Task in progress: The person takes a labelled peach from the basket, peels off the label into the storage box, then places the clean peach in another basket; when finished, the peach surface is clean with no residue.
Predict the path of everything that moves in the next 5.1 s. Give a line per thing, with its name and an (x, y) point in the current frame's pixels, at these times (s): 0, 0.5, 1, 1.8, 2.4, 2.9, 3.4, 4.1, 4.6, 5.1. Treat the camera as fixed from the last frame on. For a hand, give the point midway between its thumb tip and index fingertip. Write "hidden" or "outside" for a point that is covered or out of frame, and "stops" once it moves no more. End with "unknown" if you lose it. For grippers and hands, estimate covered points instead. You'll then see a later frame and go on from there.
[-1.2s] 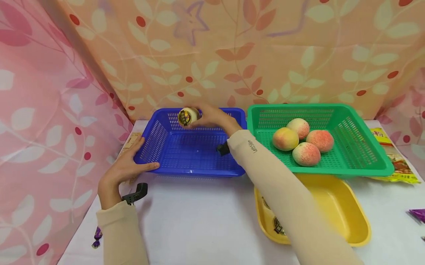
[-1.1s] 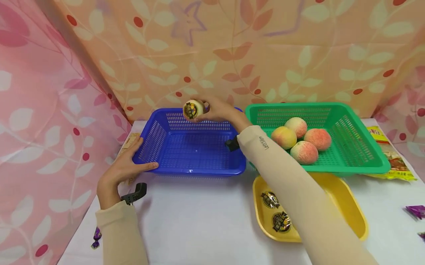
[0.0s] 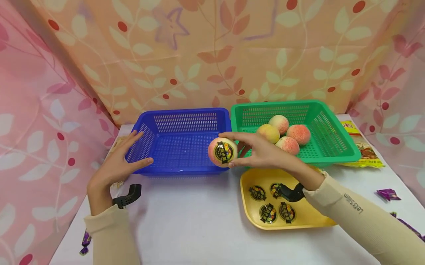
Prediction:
pink and cream peach: (222, 152) (218, 190) (217, 205) (221, 202) (223, 198) stops
round black and gold label: (224, 152) (219, 192) (215, 208) (221, 202) (224, 198) (227, 200) (230, 201) (291, 182) (303, 191) (304, 195)
left hand: (145, 146) (189, 168) (202, 190) (213, 199) (222, 200) stops
right hand: (224, 152) (218, 191) (215, 207) (221, 202) (224, 197) (219, 195) (226, 196) (286, 176) (298, 186) (300, 191)

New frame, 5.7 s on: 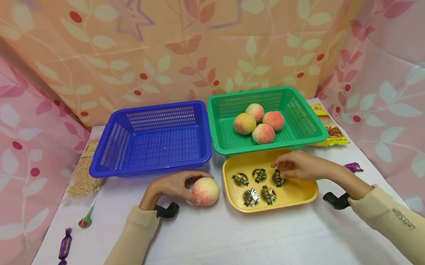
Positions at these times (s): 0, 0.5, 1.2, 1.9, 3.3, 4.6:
pink and cream peach: (206, 191) (205, 191) (203, 195) (213, 138) (227, 107) (227, 118)
left hand: (205, 192) (205, 192) (203, 195) (212, 138) (226, 106) (223, 111)
right hand: (277, 175) (276, 175) (288, 156) (307, 124) unknown

